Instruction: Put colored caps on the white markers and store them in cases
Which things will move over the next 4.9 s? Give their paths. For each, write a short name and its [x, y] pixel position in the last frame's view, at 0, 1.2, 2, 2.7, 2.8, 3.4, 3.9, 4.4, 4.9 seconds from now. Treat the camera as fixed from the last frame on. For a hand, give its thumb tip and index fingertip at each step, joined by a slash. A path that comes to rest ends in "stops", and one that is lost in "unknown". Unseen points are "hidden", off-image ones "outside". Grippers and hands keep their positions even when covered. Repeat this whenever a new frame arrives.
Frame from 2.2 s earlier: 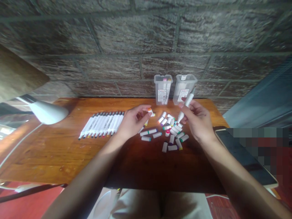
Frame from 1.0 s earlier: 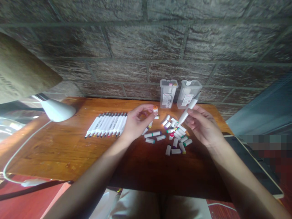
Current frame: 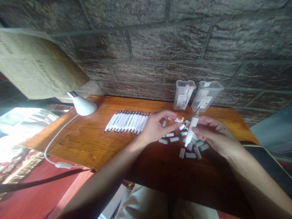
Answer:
white dual-tip marker: [192, 129] [189, 130] [197, 126] [213, 115] [211, 116] [201, 123] [196, 130] [194, 126] [205, 113]
white cap with orange end: [179, 119] [178, 116] [168, 106] [163, 104] [166, 106] [173, 113] [171, 113] [170, 111] [177, 116]
left hand: [180, 125]/[177, 120] [179, 122]/[178, 115] [170, 108]/[166, 105] [163, 104]/[162, 102] [166, 106]/[165, 103] [172, 114]/[171, 109] [169, 111]/[169, 112] [167, 111]/[169, 110] [178, 121]/[173, 115]
right hand: [192, 131]/[192, 124] [190, 132]/[193, 129] [199, 123]/[197, 117] [217, 109]/[214, 110] [214, 110]/[211, 110] [202, 118]/[201, 115] [195, 121]/[193, 122] [196, 120]/[195, 119] [210, 111]/[213, 110]

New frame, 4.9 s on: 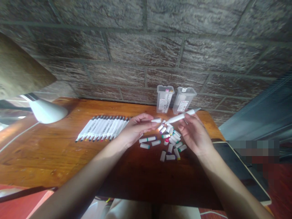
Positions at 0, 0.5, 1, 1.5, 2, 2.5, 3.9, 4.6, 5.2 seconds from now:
white dual-tip marker: [181, 117] [179, 115] [174, 119] [173, 120] [174, 122] [172, 120] [154, 112] [147, 109] [149, 110]
left hand: [157, 125]/[153, 120] [158, 127]/[155, 119] [161, 128]/[161, 121] [159, 130]/[160, 122] [157, 131]/[162, 124] [158, 128]/[161, 122] [151, 114]/[146, 124] [145, 110]/[149, 115] [147, 112]/[150, 117]
right hand: [185, 115]/[188, 114] [184, 114]/[188, 114] [180, 118]/[181, 117] [177, 120]/[176, 118] [176, 121]/[173, 120] [177, 118]/[172, 119] [169, 125]/[165, 123] [160, 128]/[155, 130] [159, 130]/[156, 132]

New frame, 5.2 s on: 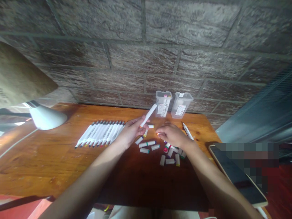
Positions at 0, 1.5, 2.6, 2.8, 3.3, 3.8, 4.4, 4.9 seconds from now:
white dual-tip marker: [148, 116] [158, 123] [163, 123] [163, 123] [167, 124] [185, 120] [188, 127] [181, 131]
white cap with orange end: hidden [146, 128] [149, 128] [148, 128] [151, 130] [173, 131] [173, 137] [168, 139]
white cap with orange end: [158, 133] [174, 118] [178, 117] [179, 118] [182, 119] [197, 110] [200, 118] [194, 123]
left hand: [147, 118]/[150, 122] [154, 129]/[153, 124] [156, 130]/[157, 127] [155, 129]/[155, 125] [158, 133]/[159, 129] [157, 132]/[158, 127] [157, 132]/[158, 128] [165, 144]/[165, 141]
right hand: [158, 135]/[155, 136] [177, 116]/[177, 115] [186, 111]/[173, 114] [184, 111]/[172, 113] [166, 126]/[164, 120] [198, 108]/[188, 119] [211, 109]/[196, 129] [205, 114]/[190, 134]

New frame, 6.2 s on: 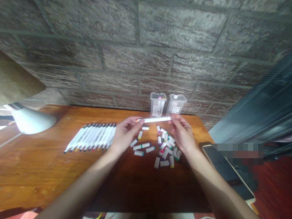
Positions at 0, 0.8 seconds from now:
white dual-tip marker: [155, 120] [156, 106]
right hand: [172, 118]/[171, 118] [157, 95]/[157, 98]

